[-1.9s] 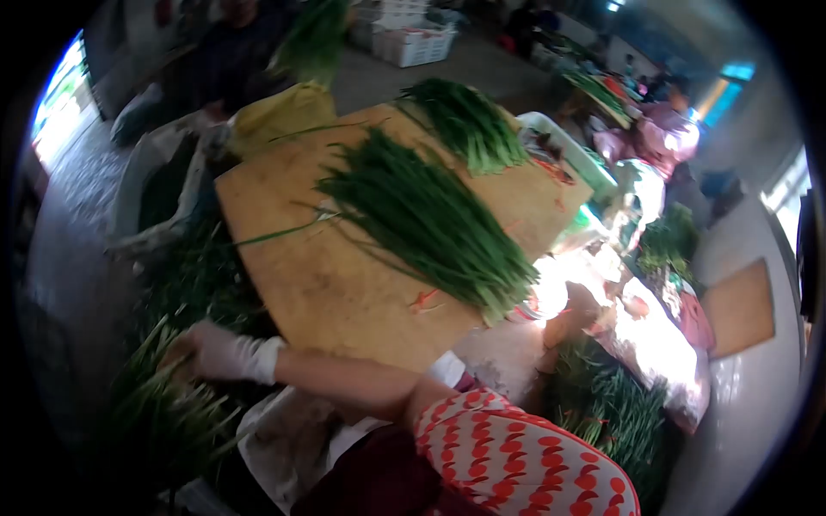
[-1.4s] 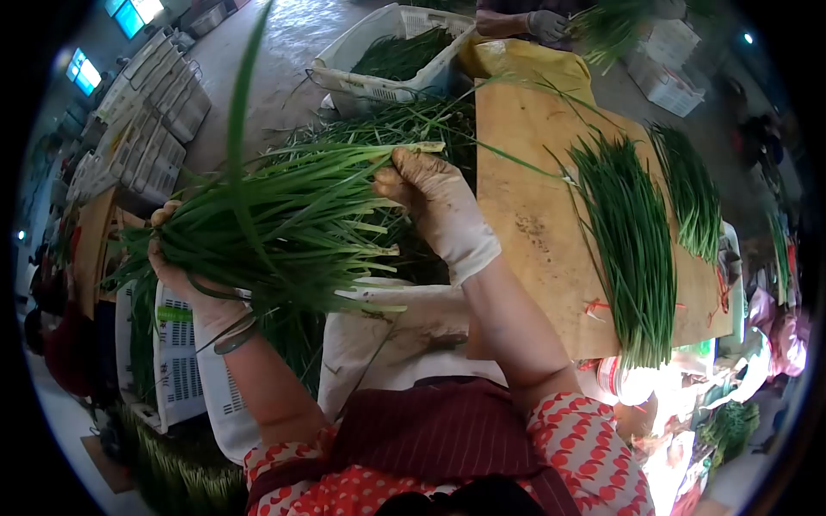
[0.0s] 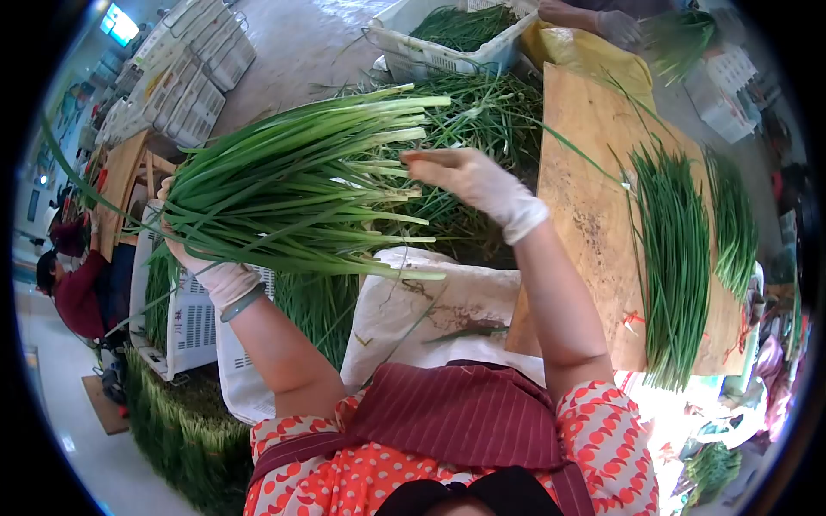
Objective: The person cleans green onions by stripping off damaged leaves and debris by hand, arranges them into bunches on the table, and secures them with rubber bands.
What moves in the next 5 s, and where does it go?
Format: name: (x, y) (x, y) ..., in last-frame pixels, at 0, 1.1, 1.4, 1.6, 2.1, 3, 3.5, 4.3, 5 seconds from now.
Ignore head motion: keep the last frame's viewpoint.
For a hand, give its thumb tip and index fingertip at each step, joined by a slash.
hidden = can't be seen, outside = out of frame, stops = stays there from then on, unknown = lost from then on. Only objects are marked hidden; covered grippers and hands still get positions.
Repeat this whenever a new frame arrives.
bunch of green onions: (290, 183) (272, 203) (268, 195) (276, 191) (283, 188) (282, 179) (317, 178) (299, 180) (288, 186)
loose green onion leaf: (577, 151) (559, 147) hidden hidden hidden hidden hidden hidden hidden
left hand: (167, 213)/(167, 183) (158, 236)/(154, 222) (158, 234)/(158, 204) (166, 224)/(165, 194) (166, 209)/(169, 179) (160, 208)/(162, 177) (198, 183)/(200, 161) (187, 193)/(192, 167) (174, 202)/(175, 177)
right hand: (414, 173)/(408, 160) (592, 121)/(591, 120) (469, 120)/(475, 103) (382, 146)/(385, 123) (387, 136)/(383, 135) (385, 151)/(379, 155) (468, 142)/(458, 139) (410, 155)/(398, 163) (508, 131)/(504, 129)

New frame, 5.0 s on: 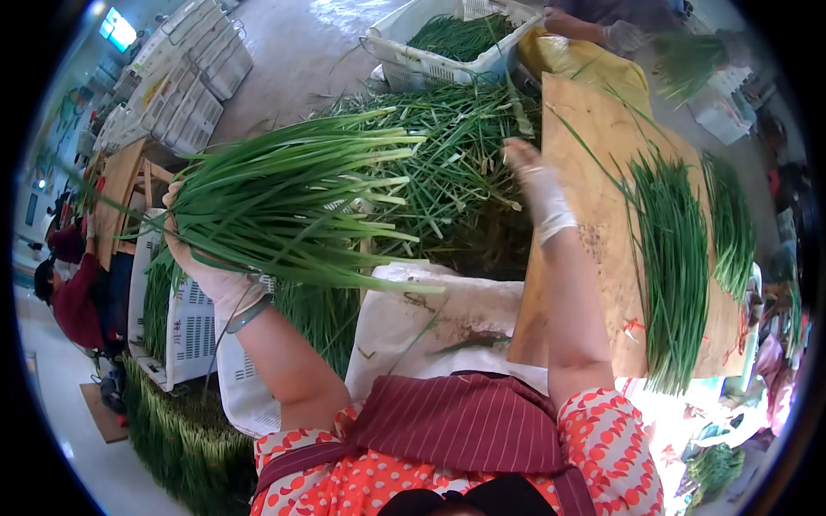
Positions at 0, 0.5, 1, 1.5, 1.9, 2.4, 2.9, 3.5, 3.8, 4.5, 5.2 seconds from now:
bunch of green onions: (290, 200) (296, 192) (318, 222) (289, 233) (269, 223) (421, 260) (341, 239) (248, 264) (275, 238) (541, 225) (524, 231)
left hand: (176, 216)/(176, 190) (168, 208)/(171, 187) (188, 213)/(199, 194) (157, 218)/(165, 197) (173, 222)/(182, 199) (331, 179)/(340, 152) (261, 211)/(261, 180) (143, 268)/(136, 240) (157, 231)/(144, 204) (445, 159)/(460, 154) (436, 164)/(447, 162)
right hand: (509, 144)/(505, 141) (421, 192)/(415, 175) (462, 228)/(441, 230) (413, 257)/(379, 207) (368, 229)/(389, 181) (635, 219)/(576, 219) (572, 182)/(601, 159) (543, 137)/(563, 129) (484, 146)/(488, 119) (718, 280)/(722, 263) (588, 185)/(587, 172)

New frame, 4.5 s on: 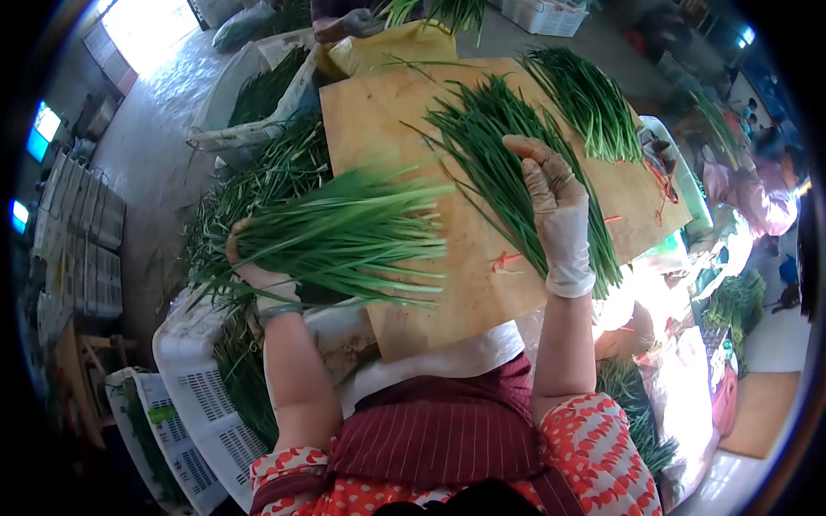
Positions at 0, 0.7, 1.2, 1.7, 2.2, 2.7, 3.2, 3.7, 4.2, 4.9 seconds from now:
bunch of green onions: (342, 232) (334, 246) (339, 256) (356, 223) (394, 190) (397, 201) (396, 193) (398, 204) (391, 192) (403, 201)
left hand: (231, 234)/(238, 223) (232, 239)/(239, 233) (236, 248)/(243, 241) (265, 149)/(282, 145) (335, 127)/(334, 138) (364, 208)/(366, 193) (349, 190)/(349, 186) (324, 192)/(345, 190) (397, 211)/(334, 202) (386, 229)/(332, 202)
right hand: (528, 166)/(519, 145) (368, 170)/(372, 156) (325, 157)/(329, 126) (408, 234)/(412, 216) (437, 233)/(461, 205) (434, 235)/(458, 199) (413, 309)/(417, 285) (425, 304)/(428, 279) (425, 236)/(438, 234) (453, 272)/(450, 270)

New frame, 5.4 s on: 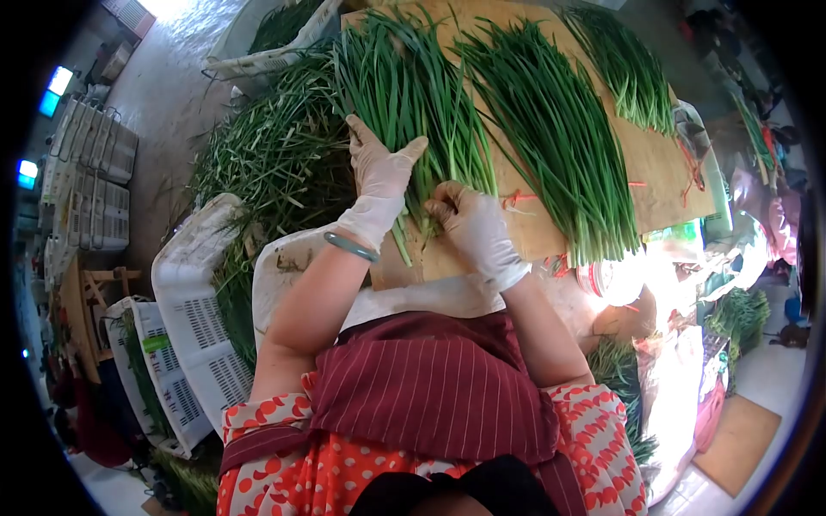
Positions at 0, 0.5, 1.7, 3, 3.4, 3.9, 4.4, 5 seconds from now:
bunch of green onions: (413, 114) (409, 119) (368, 122) (365, 25) outside outside (396, 117) (391, 103)
left hand: (413, 142)/(344, 120) (383, 150)/(334, 121) (360, 153)/(363, 149) (377, 68)/(351, 34) (412, 102)/(403, 67) (410, 87)/(383, 61) (394, 146)/(390, 141) (385, 157)/(384, 138)
right hand: (432, 205)/(441, 201) (424, 258)/(438, 245) (399, 159)/(414, 140) (368, 97)/(403, 24) (397, 132)/(416, 69) (387, 132)/(420, 80) (448, 160)/(471, 138) (417, 196)/(428, 190)

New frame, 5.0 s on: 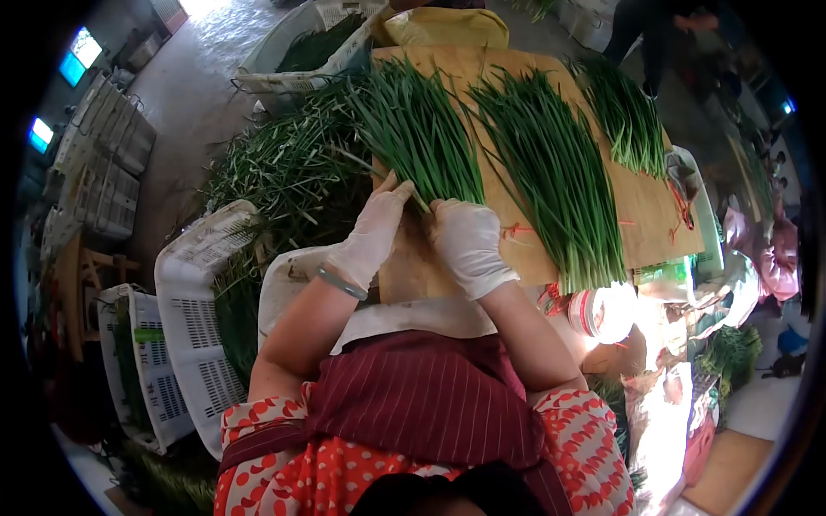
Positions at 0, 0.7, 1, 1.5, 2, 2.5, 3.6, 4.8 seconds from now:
bunch of green onions: (416, 135) (418, 164) (418, 159) (413, 158) (378, 142) (329, 144) (414, 4) (392, 147)
left hand: (406, 182)/(405, 166) (403, 206)/(370, 178) (397, 205)/(390, 170) (400, 195)/(398, 169) (373, 167)/(384, 169) (317, 146)/(322, 143) (434, 150)/(415, 115) (418, 171)/(429, 172)
right hand: (430, 218)/(440, 215) (466, 235)/(476, 235) (426, 242)/(437, 242) (446, 213)/(468, 204) (370, 186)/(393, 166) (340, 157)/(349, 146) (417, 162)/(441, 112) (417, 229)/(447, 171)

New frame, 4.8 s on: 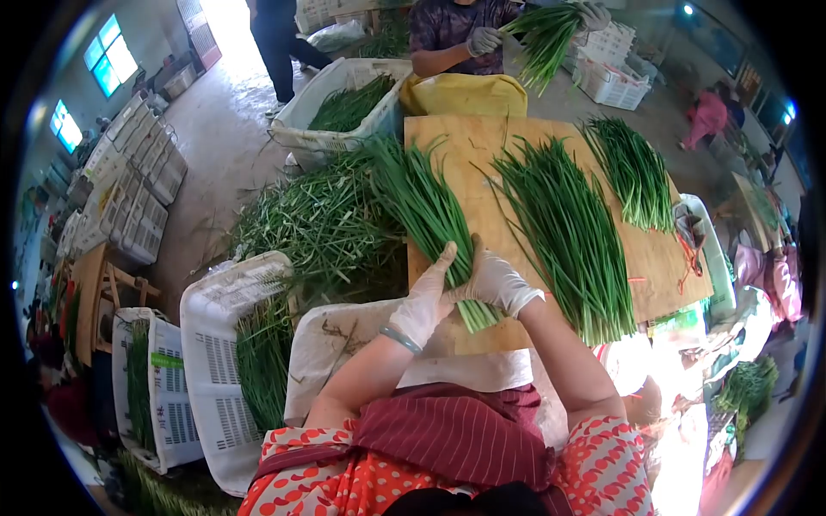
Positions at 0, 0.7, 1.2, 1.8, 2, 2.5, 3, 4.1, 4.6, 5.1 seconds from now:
bunch of green onions: (429, 219) (523, 120) (433, 169) (585, 205) (605, 234) (594, 232) (591, 240) (591, 232) stops
left hand: (452, 243)/(460, 243) (487, 243)/(471, 206) (467, 232)/(466, 226) (598, 223)/(599, 231) (613, 243)/(611, 246) (609, 261)/(608, 266) (586, 278)/(578, 278) (571, 292)/(570, 273) (566, 317)/(571, 312) (564, 275)/(563, 273)
right hand: (449, 294)/(475, 242) (477, 219)/(465, 215) (463, 277)/(494, 244) (577, 272)/(591, 249) (613, 280)/(620, 268) (595, 299)/(628, 249) (587, 294)/(623, 255) (593, 252)/(589, 231) (530, 294)/(526, 294) (580, 265)/(578, 262)

